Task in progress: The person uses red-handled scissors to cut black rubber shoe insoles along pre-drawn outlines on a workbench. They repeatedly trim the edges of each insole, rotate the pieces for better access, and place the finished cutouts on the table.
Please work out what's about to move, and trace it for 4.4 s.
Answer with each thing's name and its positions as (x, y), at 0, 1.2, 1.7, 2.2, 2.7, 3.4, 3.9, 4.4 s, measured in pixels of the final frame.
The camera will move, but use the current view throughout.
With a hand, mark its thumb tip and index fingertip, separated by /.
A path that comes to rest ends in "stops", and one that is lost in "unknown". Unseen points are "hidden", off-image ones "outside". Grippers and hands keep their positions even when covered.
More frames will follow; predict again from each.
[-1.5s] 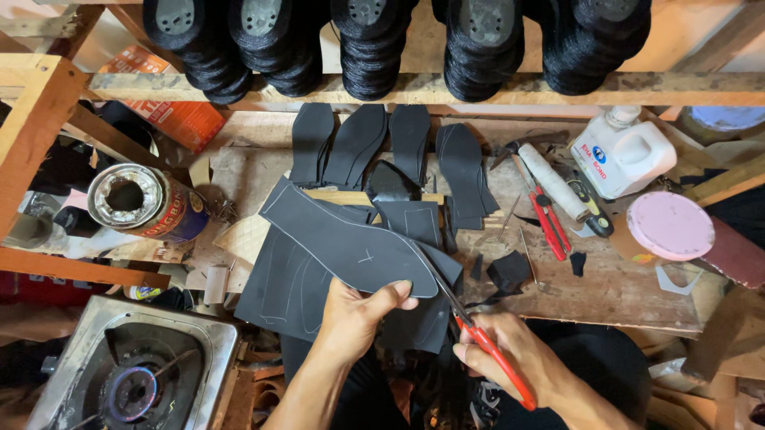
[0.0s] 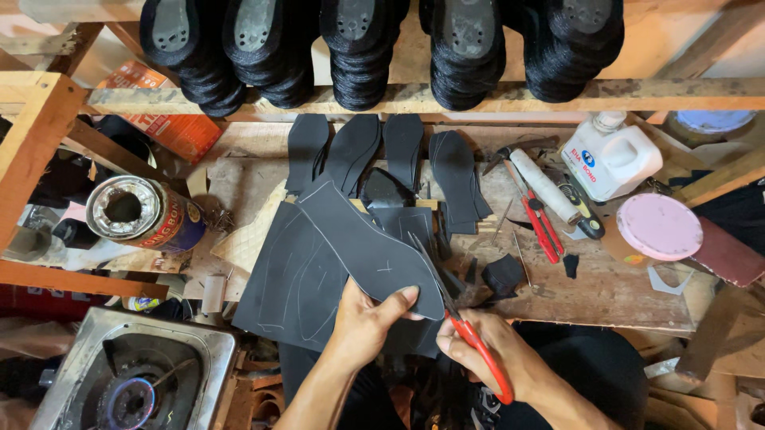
red-handled scissors: (455, 318) (476, 332) (471, 341) (472, 344) (462, 296) (466, 297) (469, 309) (468, 329)
black rubber insole with white outline: (368, 254) (386, 272) (397, 276) (396, 286) (403, 253) (411, 256) (412, 268) (415, 287)
left hand: (409, 288)/(401, 268) (394, 298)/(396, 266) (402, 298)/(398, 257) (395, 285)/(390, 246) (400, 245)/(397, 212) (408, 245)/(404, 205) (410, 254)/(403, 226) (412, 274)/(405, 240)
right hand: (445, 343)/(451, 349) (470, 363)/(480, 370) (460, 367)/(469, 368) (462, 368)/(476, 370) (454, 320)/(460, 319) (452, 310)/(451, 311) (458, 326)/(465, 329) (458, 346)/(459, 353)

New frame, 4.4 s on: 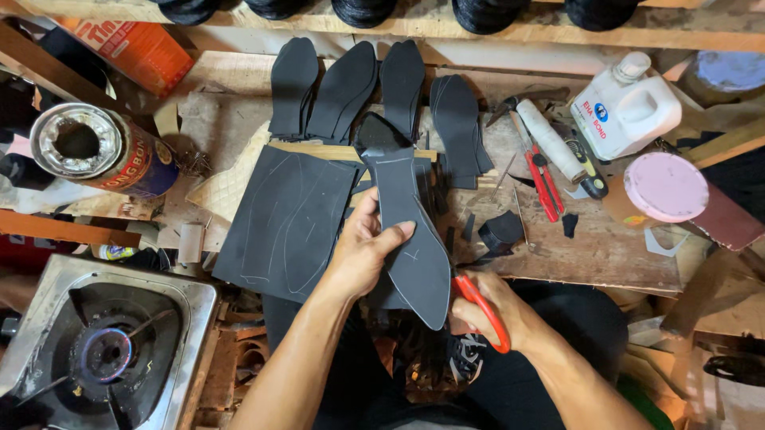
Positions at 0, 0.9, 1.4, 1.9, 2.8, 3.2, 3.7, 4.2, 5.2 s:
red-handled scissors: (464, 285) (468, 322) (472, 329) (476, 366) (449, 282) (460, 305) stops
black rubber insole with white outline: (411, 241) (418, 276) (422, 277) (424, 284) (429, 301) (427, 301) (368, 311) (364, 311) (362, 309)
left hand: (409, 228)/(402, 191) (416, 260)/(410, 227) (411, 245)/(404, 211) (411, 251)/(404, 220) (417, 251)/(413, 230) (413, 249)/(414, 233) (404, 269)/(414, 264) (406, 272)/(416, 270) (404, 272)/(412, 273)
right hand: (453, 302)/(453, 309) (441, 333)/(444, 338) (441, 324)/(436, 315) (437, 326)/(435, 326) (428, 318)/(423, 315) (438, 316)/(433, 325) (461, 331)/(464, 330) (457, 333)/(456, 321) (458, 328)/(477, 332)

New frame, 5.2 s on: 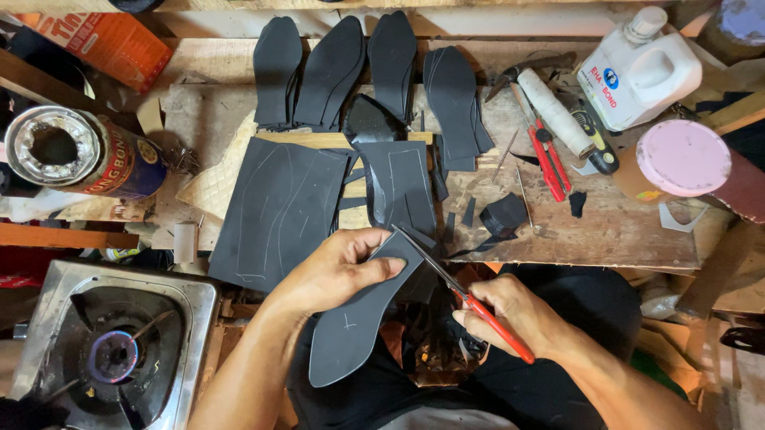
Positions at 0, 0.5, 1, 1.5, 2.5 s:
red-handled scissors: (465, 295) (500, 259) (466, 303) stops
black rubber insole with white outline: (359, 306) (353, 172) (340, 185) stops
left hand: (400, 266)/(409, 266) (312, 198)/(294, 183) (385, 227)/(372, 202) (392, 224)/(377, 199) (391, 220)/(375, 195)
right hand: (461, 319)/(481, 321) (486, 288)/(498, 304) (455, 328)/(462, 322) (458, 326)/(467, 327) (460, 321)/(485, 335)

